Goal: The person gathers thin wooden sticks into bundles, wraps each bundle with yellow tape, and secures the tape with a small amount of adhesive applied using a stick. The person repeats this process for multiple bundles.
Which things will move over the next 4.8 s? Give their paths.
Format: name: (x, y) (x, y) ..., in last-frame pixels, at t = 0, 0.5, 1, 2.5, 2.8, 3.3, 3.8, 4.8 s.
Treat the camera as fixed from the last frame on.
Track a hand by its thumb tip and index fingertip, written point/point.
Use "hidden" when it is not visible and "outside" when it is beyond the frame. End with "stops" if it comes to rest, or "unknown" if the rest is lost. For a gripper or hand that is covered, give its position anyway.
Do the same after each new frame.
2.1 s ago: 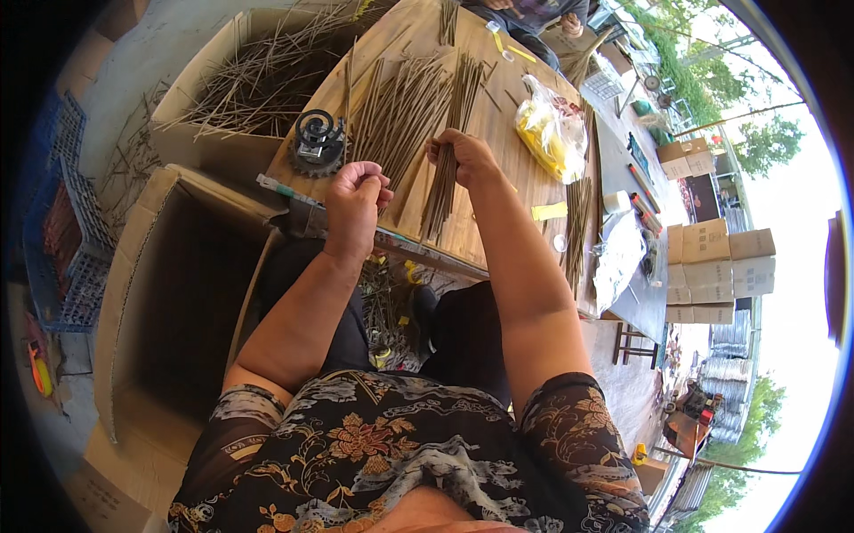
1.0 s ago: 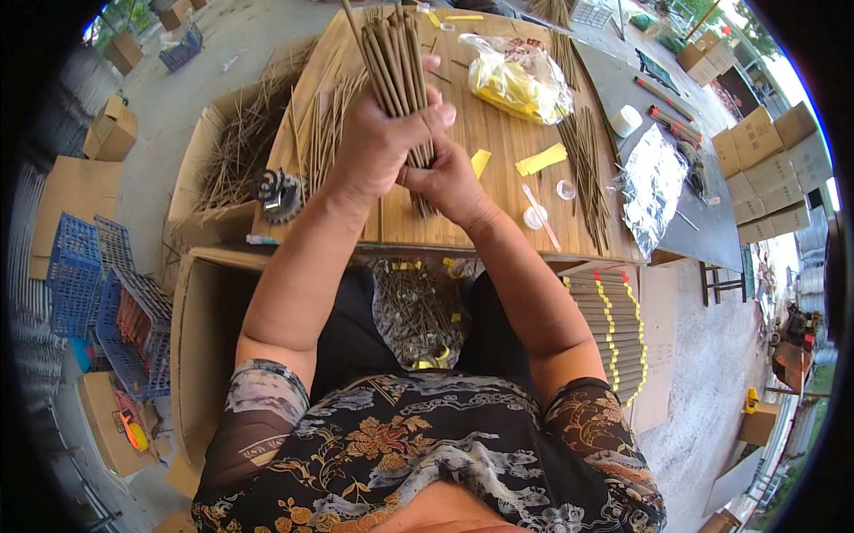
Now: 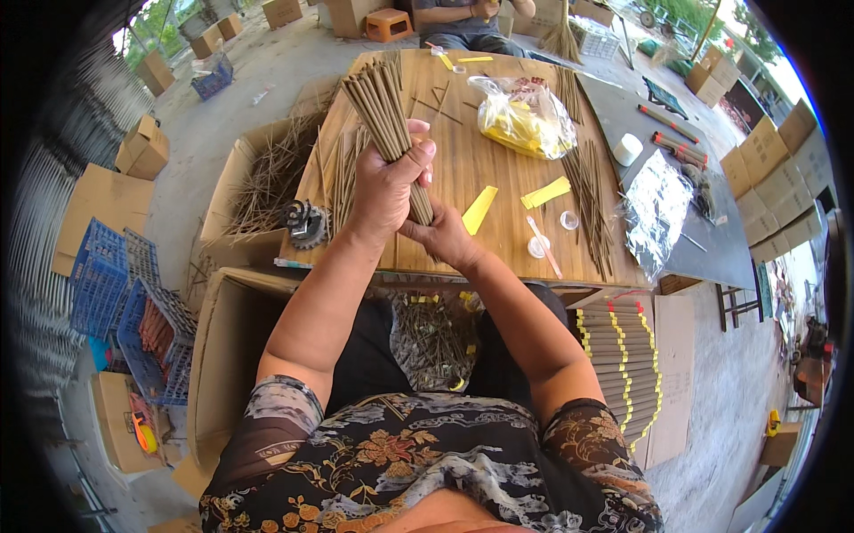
bundle of thin brown sticks: (400, 157) (420, 242) (430, 278) (422, 276) (420, 280) (432, 288) stops
left hand: (429, 147)/(423, 131) (418, 195)/(437, 170) (417, 259)/(444, 199) (427, 216)/(426, 213) (411, 207)/(422, 213) (420, 216)/(435, 208) (427, 239)/(439, 195) (412, 258)/(431, 196)
right hand: (396, 226)/(404, 216) (435, 315)/(437, 318) (457, 320)/(441, 340) (427, 338)/(435, 330) (431, 346)/(436, 341) (444, 351)/(441, 353) (458, 347)/(442, 350) (461, 346)/(441, 345)

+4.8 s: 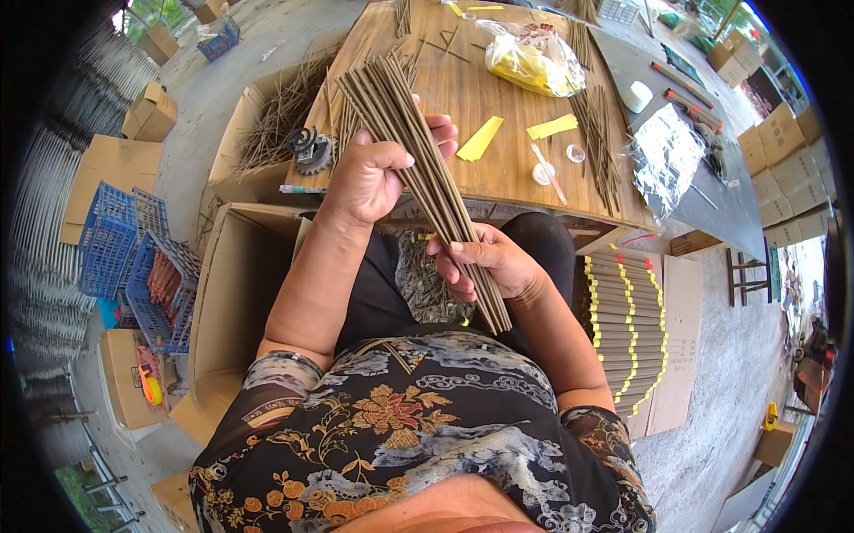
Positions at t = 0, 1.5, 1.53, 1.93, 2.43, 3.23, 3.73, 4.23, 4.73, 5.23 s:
single thin brown stick: hidden hidden hidden (411, 183) (342, 113) hidden hidden hidden hidden hidden
single thin brown stick: hidden hidden hidden hidden hidden hidden hidden hidden (423, 182) (193, 61)
left hand: (408, 156)/(427, 102) (375, 115)/(373, 114) (376, 115)/(373, 114) (374, 119)/(370, 123) (266, 58)/(269, 61) (229, 79)/(223, 75) (400, 123)/(399, 129) (402, 123)/(402, 134) (391, 119)/(391, 126) (143, 77)/(154, 74)

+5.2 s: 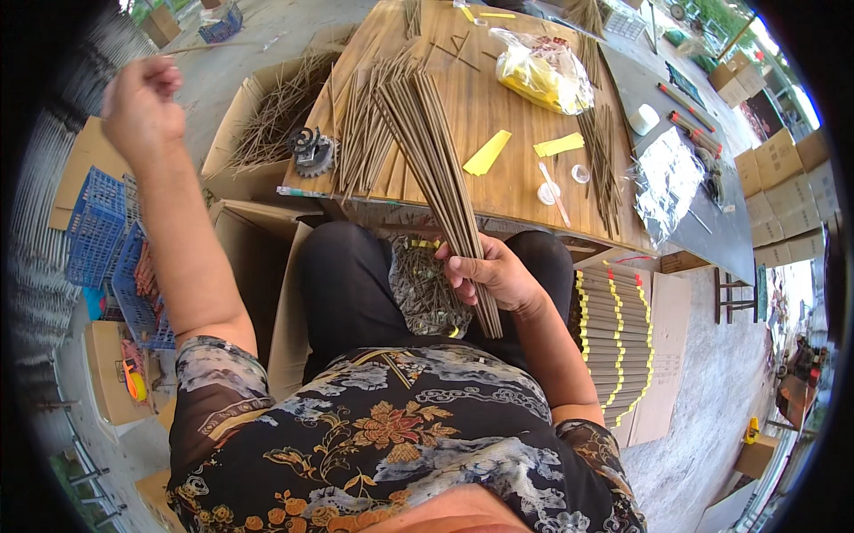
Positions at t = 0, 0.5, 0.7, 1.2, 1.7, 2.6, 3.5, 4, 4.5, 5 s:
bundle of thin brown sticks: (450, 200) (445, 186) (441, 184) (442, 204) (442, 210) (457, 211) (441, 214) (441, 207) (422, 84) (434, 85)
left hand: (145, 62)/(157, 59) (286, 80)/(288, 77) (410, 131)/(401, 123) (421, 155)/(445, 149) (404, 171)/(443, 154) (412, 164)/(424, 149) (429, 162)/(452, 154) (418, 166)/(450, 152) (466, 74)/(462, 65) (467, 76)/(459, 77)
right hand: (454, 263)/(445, 256) (449, 251)/(441, 244) (441, 253)/(435, 246) (460, 253)/(437, 262) (455, 266)/(433, 263) (460, 263)/(442, 251) (455, 260)/(429, 253) (458, 257)/(432, 253) (416, 172)/(422, 154) (417, 143)/(425, 117)

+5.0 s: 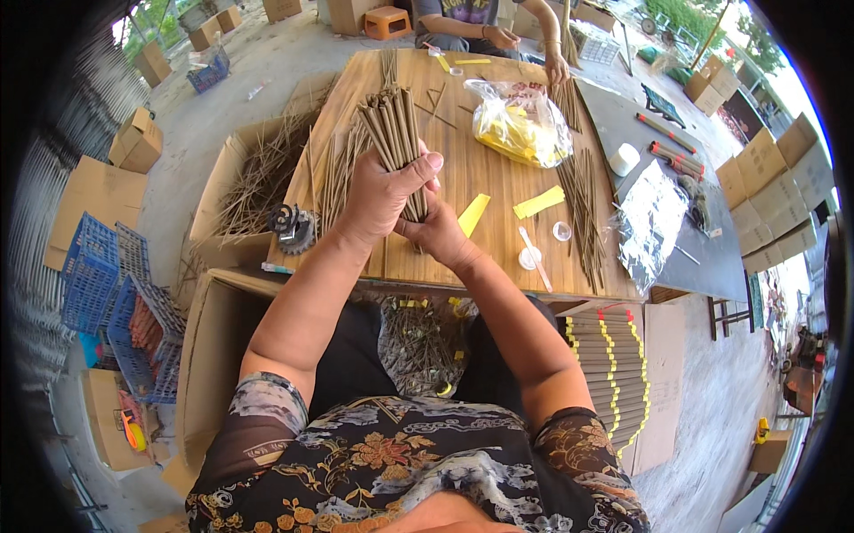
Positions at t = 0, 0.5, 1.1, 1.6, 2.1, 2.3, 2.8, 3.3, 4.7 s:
bundle of thin brown sticks: (403, 164) (400, 233) (401, 258) (385, 240) (363, 236) (328, 237) (296, 233) stops
left hand: (434, 158)/(426, 159) (400, 160)/(398, 169) (387, 167)/(388, 192) (376, 167)/(376, 193) (345, 175)/(350, 196) (293, 175)/(303, 199) (251, 183)/(261, 201) stops
right hand: (391, 222)/(398, 192) (393, 275)/(408, 282) (397, 302)/(412, 312) (391, 294)/(407, 299) (371, 289)/(389, 301) (357, 294)/(376, 303) (401, 214)/(411, 215) (388, 204)/(409, 207) (383, 198)/(394, 206)

